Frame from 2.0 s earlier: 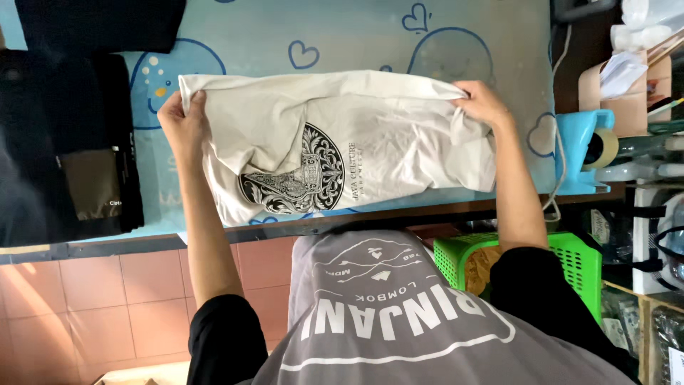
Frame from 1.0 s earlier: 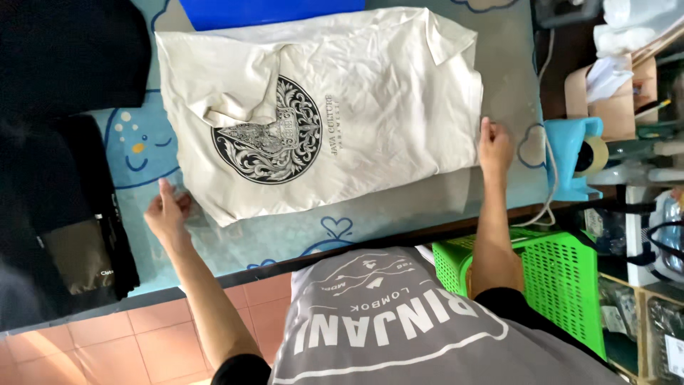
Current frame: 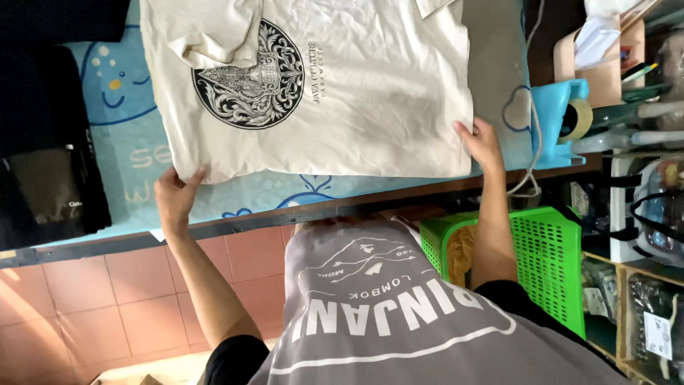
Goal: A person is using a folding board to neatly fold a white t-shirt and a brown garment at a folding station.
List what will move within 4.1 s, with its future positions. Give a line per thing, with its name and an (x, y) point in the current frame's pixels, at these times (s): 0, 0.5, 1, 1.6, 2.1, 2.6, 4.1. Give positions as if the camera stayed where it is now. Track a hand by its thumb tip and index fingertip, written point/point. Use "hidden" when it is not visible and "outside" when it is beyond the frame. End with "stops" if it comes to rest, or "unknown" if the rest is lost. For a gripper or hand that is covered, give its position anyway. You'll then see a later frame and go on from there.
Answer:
white printed t-shirt: (315, 73) (317, 75) (326, 94) (323, 95) (323, 95) (323, 95) (314, 94)
left hand: (207, 167)/(196, 172) (191, 176)/(187, 180) (207, 209)/(199, 220) (334, 198)/(337, 163) (319, 131)/(305, 108) (253, 115)/(229, 92) (293, 35)/(275, 3)
right hand: (453, 122)/(460, 121) (464, 114)/(476, 114) (474, 129)/(486, 126) (364, 120)/(359, 94) (345, 120)/(338, 93) (298, 107)/(288, 80) (406, 2)/outside

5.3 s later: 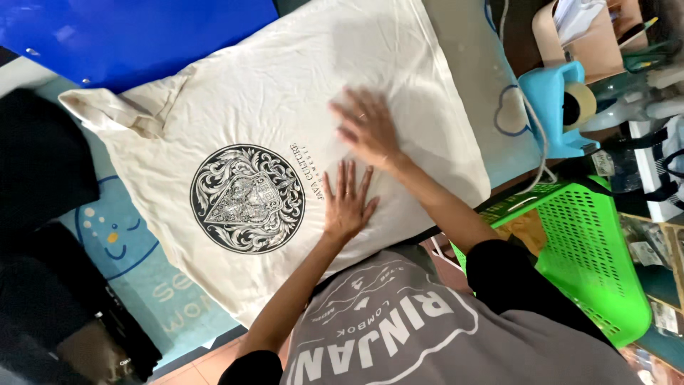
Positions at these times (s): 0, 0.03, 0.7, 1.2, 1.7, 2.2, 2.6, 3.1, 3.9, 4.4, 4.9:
white printed t-shirt: (299, 150) (299, 150) (299, 150) (306, 155) (299, 166) (298, 152) (304, 160) (304, 160) (304, 160) (304, 160) (309, 173)
blue clipboard: (134, 30) (134, 30) (134, 30) (134, 30) (134, 30) (134, 30) (134, 30) outside (249, 201) (237, 209) (228, 189)
left hand: (379, 198)/(372, 167) (380, 200)/(374, 170) (214, 253)/(184, 248) (209, 274)/(211, 277) (204, 285)/(205, 294) (156, 203)/(147, 213) (209, 188)/(182, 175) (89, 55)/(49, 50) (193, 244)/(173, 228) (177, 253)/(158, 255) (211, 290)/(217, 294)
right hand: (335, 130)/(326, 104) (352, 116)/(348, 89) (400, 158)/(410, 133) (243, 257)/(221, 245) (239, 308)/(213, 299) (216, 243)/(193, 225) (237, 121)/(230, 99) outside (313, 150)/(317, 125) (295, 176)/(300, 150) (282, 232)/(273, 203)

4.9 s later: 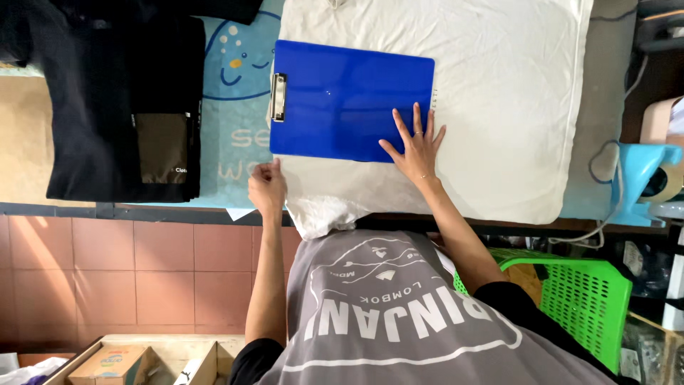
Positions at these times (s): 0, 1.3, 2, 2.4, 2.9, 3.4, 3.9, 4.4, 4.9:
white printed t-shirt: (440, 102) (431, 113) (432, 102) (433, 98) (437, 93) (435, 93) (431, 125) (441, 114) (442, 119)
blue clipboard: (353, 102) (353, 102) (353, 102) (353, 102) (353, 102) (355, 78) (346, 125) (354, 128) (354, 128)
left hand: (278, 161)/(277, 170) (292, 87)/(298, 92) (349, 108)/(353, 101) (412, 129)/(427, 110) (313, 145)/(309, 146) (273, 138)/(274, 149) (270, 187)/(272, 198) (351, 177)/(324, 155) (312, 133)/(318, 136)
right hand: (380, 142)/(393, 111) (539, 138)/(538, 129) (566, 129)/(571, 119) (576, 122)/(577, 124) (541, 149)/(553, 137) (539, 161)/(527, 140) (543, 207)/(527, 180) (419, 177)/(407, 162) (364, 188)/(362, 167)

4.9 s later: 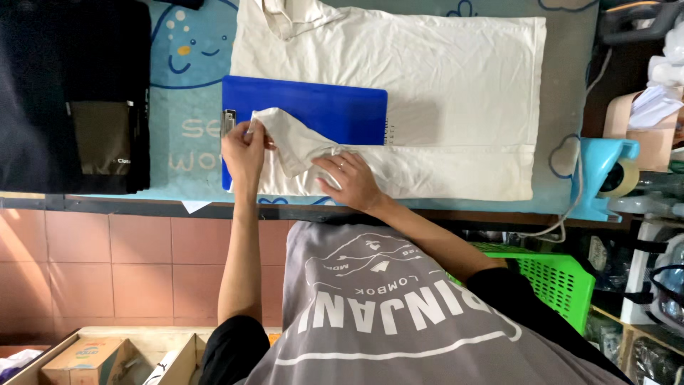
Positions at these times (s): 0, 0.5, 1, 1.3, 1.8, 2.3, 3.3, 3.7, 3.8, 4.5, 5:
left hand: (258, 122)/(266, 126) (278, 88)/(276, 77) (293, 105)/(284, 91) (296, 80)/(288, 79) (262, 84)/(259, 82) (251, 152)/(246, 150) (292, 163)/(283, 145) (286, 163)/(265, 141) (277, 169)/(260, 145) (369, 168)/(379, 162) (412, 191)/(425, 166)
right hand: (314, 180)/(311, 159) (337, 89)/(341, 90) (333, 96)/(345, 92) (343, 94)/(350, 88) (345, 105)/(346, 97) (327, 178)/(328, 174) (299, 163)/(292, 147) (301, 171)/(293, 146) (307, 173)/(298, 149) (429, 155)/(434, 144) (427, 174)/(429, 156)

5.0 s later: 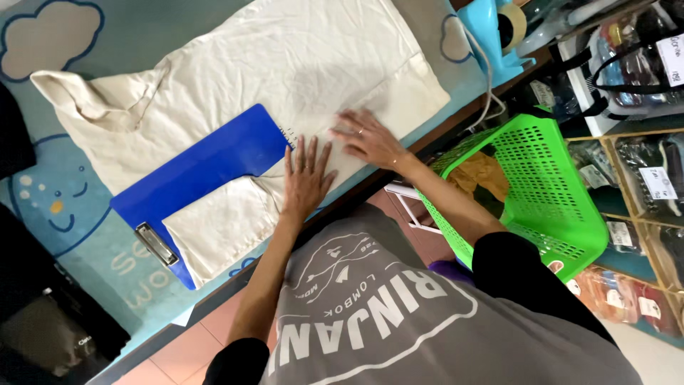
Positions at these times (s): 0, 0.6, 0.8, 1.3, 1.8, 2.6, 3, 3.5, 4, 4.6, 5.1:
white printed t-shirt: (278, 107) (278, 107) (278, 107) (274, 111) (298, 143) (297, 137) (297, 140) (299, 138) (284, 147) (286, 146) (279, 150)
left hand: (337, 171)/(331, 143) (155, 150)/(113, 134) (94, 154)/(63, 134) (49, 127)/(61, 164) (177, 244)/(169, 241) (170, 232)/(170, 238) (175, 187)/(155, 175) (175, 190)/(156, 194) (127, 224)/(121, 220) (212, 193)/(152, 205) (189, 212)/(151, 215)
right hand: (338, 148)/(327, 132) (266, 85)/(247, 72) (228, 44)/(201, 28) (225, 60)/(230, 56) (291, 160)/(289, 156) (235, 185)/(255, 183) (213, 160)/(204, 141) (205, 159)/(208, 152) (178, 155)/(167, 150) (129, 177)/(150, 177) (136, 163)/(121, 163)

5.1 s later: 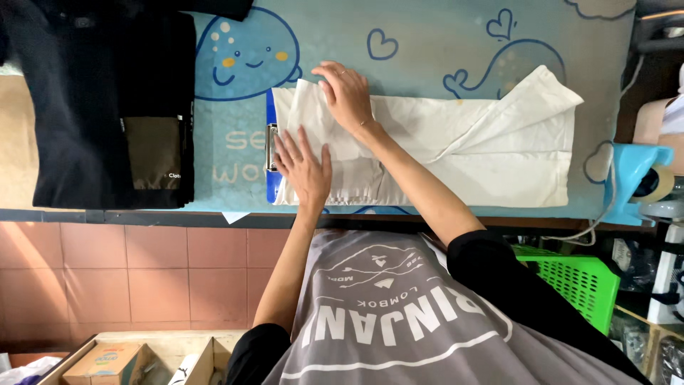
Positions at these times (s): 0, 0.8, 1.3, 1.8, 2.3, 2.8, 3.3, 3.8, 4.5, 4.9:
left hand: (325, 145)/(299, 126) (288, 168)/(278, 171) (351, 135)/(329, 102) (440, 165)/(448, 153) (442, 158)/(453, 153) (435, 167)/(448, 160) (465, 163)/(468, 127) (467, 178)/(466, 123) (321, 141)/(320, 125) (271, 141)/(265, 141)
right hand: (325, 81)/(314, 73) (365, 148)/(378, 152) (381, 143)/(404, 118) (505, 98)/(533, 92) (559, 128)/(567, 119) (563, 158)/(582, 153) (470, 146)/(470, 124) (536, 132)/(555, 106) (379, 149)/(382, 121) (349, 154)/(348, 129)

